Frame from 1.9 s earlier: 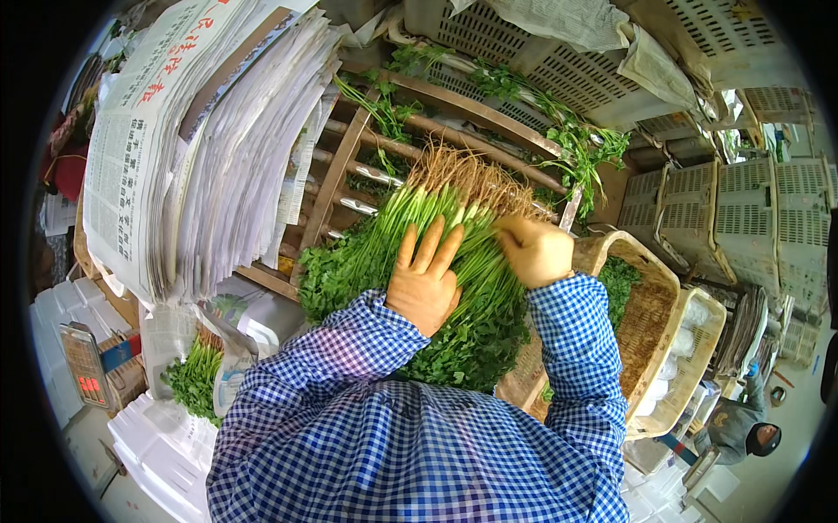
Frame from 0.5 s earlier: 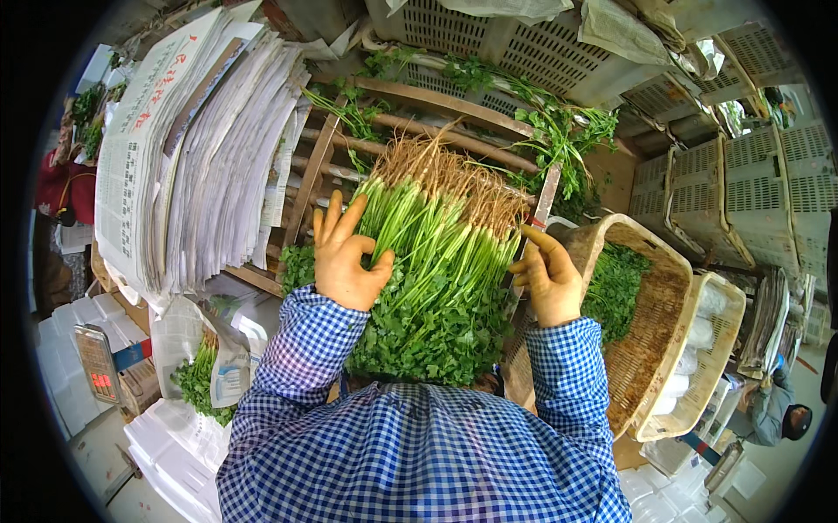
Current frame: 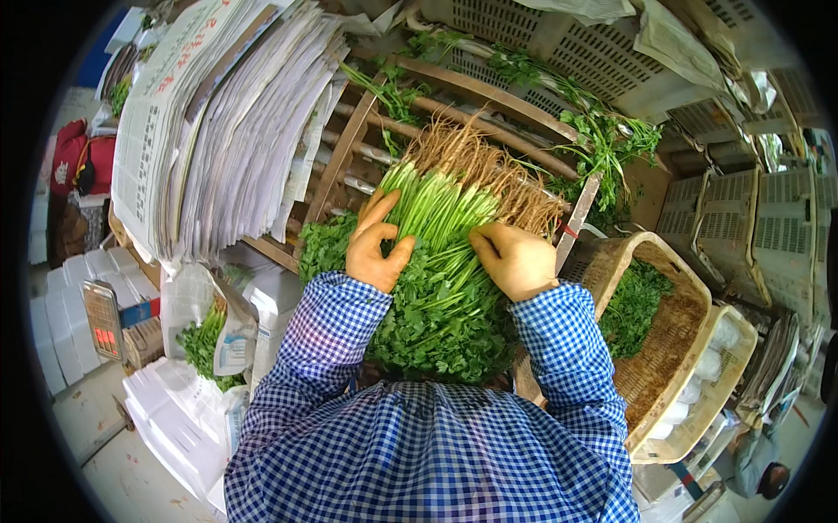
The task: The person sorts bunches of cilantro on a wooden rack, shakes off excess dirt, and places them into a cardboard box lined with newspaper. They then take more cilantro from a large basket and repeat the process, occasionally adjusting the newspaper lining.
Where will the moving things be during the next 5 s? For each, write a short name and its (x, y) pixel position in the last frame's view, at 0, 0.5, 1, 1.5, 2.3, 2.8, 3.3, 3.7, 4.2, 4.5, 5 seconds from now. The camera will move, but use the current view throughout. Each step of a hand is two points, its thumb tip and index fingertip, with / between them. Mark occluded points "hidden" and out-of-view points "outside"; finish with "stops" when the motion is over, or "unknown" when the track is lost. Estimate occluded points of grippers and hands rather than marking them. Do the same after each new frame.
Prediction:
large cilantro bunch with roots: (439, 255) (439, 254) (443, 254) (448, 256) (448, 255) (447, 256) (442, 270) (446, 280) (425, 306) (434, 313) (424, 310)
left hand: (407, 240)/(396, 242) (414, 242)/(398, 246) (414, 243)/(399, 245) (421, 244)/(405, 246) (374, 183)/(356, 156) (424, 187)/(403, 149) (469, 225)/(453, 169) (478, 237)/(451, 162) (420, 192)/(447, 175) (452, 236)/(480, 228) (388, 210)/(387, 183)
right hand: (475, 236)/(481, 232) (473, 215)/(484, 199) (618, 168)/(621, 162) (487, 210)/(490, 181) (575, 253)/(573, 242) (535, 241)/(558, 220) (497, 184)/(512, 156) (464, 171)/(473, 146) (486, 246)/(485, 222) (495, 256)/(496, 210) (512, 253)/(513, 245)

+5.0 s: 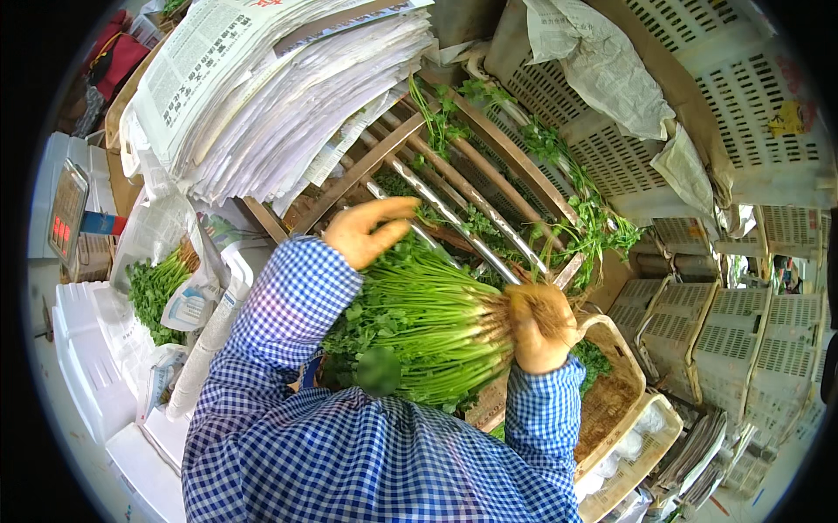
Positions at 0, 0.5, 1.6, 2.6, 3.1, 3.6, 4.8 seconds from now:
large cilantro bunch with roots: (422, 327) (575, 185) (530, 207) (271, 448) (389, 320) (406, 312) (416, 315)
left hand: (408, 226)/(411, 201) (361, 237)/(356, 211) (358, 232)/(356, 210) (324, 434)/(419, 388) (377, 187)/(408, 194) (398, 293)/(401, 223) (399, 286)/(385, 208)
right hand: (512, 298)/(515, 292) (640, 256)/(641, 249) (656, 232)/(664, 229) (319, 481)/(311, 472) (461, 225)/(465, 222) (525, 185)/(516, 175) (541, 283)/(544, 278)

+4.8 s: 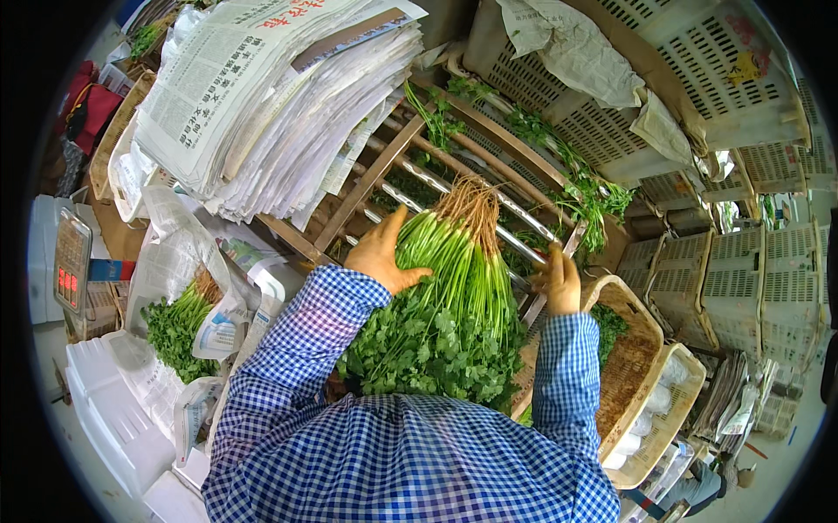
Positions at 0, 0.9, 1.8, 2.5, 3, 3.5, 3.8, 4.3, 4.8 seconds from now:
large cilantro bunch with roots: (445, 298) (434, 287) (393, 302) (188, 346) (212, 354) (224, 347) (223, 347) (218, 334) (201, 359)
newspaper lining sheet: (186, 298) (186, 298) (186, 298) (186, 298) (186, 298) (186, 298) (191, 320) (194, 318) (211, 318)
left hand: (425, 274)/(399, 205) (435, 275)/(398, 241) (375, 330)/(332, 244) (169, 343)/(149, 293) (195, 336)/(176, 290) (220, 379)/(213, 334) (222, 377)/(214, 330) (218, 373)/(206, 327) (226, 380)/(214, 350)
right hand: (552, 251)/(552, 248) (453, 277)/(483, 252) (440, 296)/(482, 240) (188, 341)/(209, 313) (227, 349)/(238, 348) (213, 367)/(240, 351) (231, 341)/(242, 322) (268, 312)/(275, 295) (379, 411)/(384, 392)

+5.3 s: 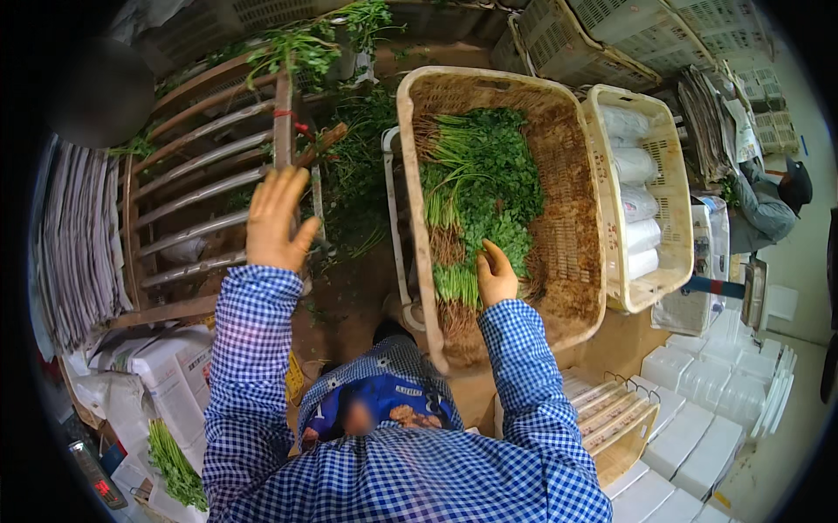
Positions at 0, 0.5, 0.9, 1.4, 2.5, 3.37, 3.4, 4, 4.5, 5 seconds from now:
left hand: (305, 217)/(300, 169) (291, 213)/(275, 184) (279, 225)/(267, 195) (283, 225)/(269, 197) (282, 223)/(267, 204) (284, 228)/(267, 212) (284, 227)/(267, 213) (284, 226)/(267, 213) (289, 215)/(274, 206) (283, 219)/(270, 202)
right hand: (480, 258)/(485, 243) (469, 181)/(461, 152) (444, 177)/(451, 139) (432, 160)/(437, 122) (495, 137)/(500, 135) (424, 153)/(426, 147) (423, 153)/(425, 148) (424, 137)/(424, 136) (445, 145)/(443, 138) (500, 142)/(502, 135)

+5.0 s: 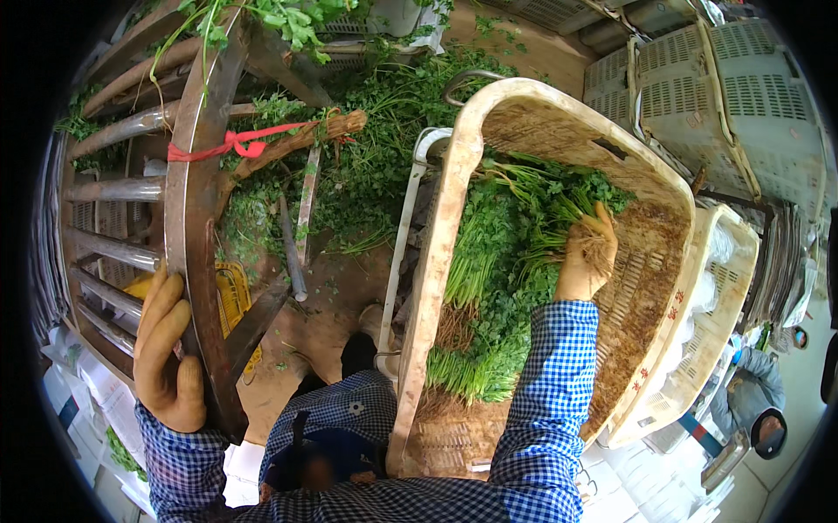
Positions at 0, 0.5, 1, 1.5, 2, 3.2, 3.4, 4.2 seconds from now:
leafy cilantro bunch with roots: (560, 216) (600, 261) (661, 411) (254, 513) (137, 267) (151, 247) (141, 244) (149, 265)
left hand: (192, 361)/(179, 302) (190, 331)/(186, 285) (208, 320)/(202, 276) (200, 350)/(150, 282) (91, 341)/(85, 267) (77, 152)/(87, 129) (72, 171)/(76, 147) (118, 177)/(130, 155)
right hand: (577, 225)/(585, 217) (663, 306)/(660, 290) (703, 482)/(725, 424) unknown

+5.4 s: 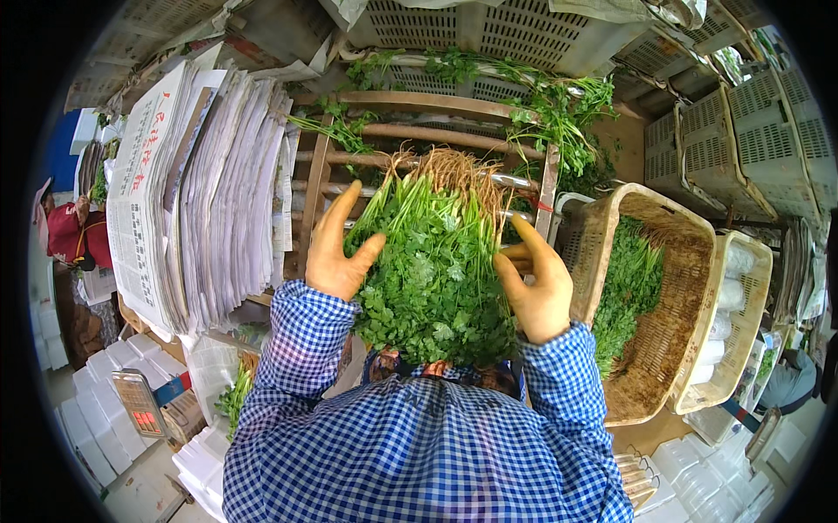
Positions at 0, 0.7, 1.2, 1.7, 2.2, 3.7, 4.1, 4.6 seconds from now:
leafy cilantro bunch with roots: (429, 261) (424, 253) (432, 253) (415, 250) (438, 257) (427, 267) (433, 273) (446, 263)
loose cilantro sprig: hidden hidden hidden (443, 204) (555, 125) (551, 115) stops
left hand: (389, 238)/(354, 184) (461, 299)/(471, 265) (477, 324)/(488, 267) (478, 317)/(486, 284) (416, 252)/(405, 208) (429, 261)/(427, 238) (415, 207)/(398, 173) (433, 209)/(422, 179)
right hand: (495, 263)/(519, 216) (467, 211)/(487, 194) (508, 231)/(518, 216) (443, 220)/(451, 205) (568, 143)/(558, 138) (428, 194)/(433, 164) (439, 202)/(439, 171) (461, 196)/(471, 154)

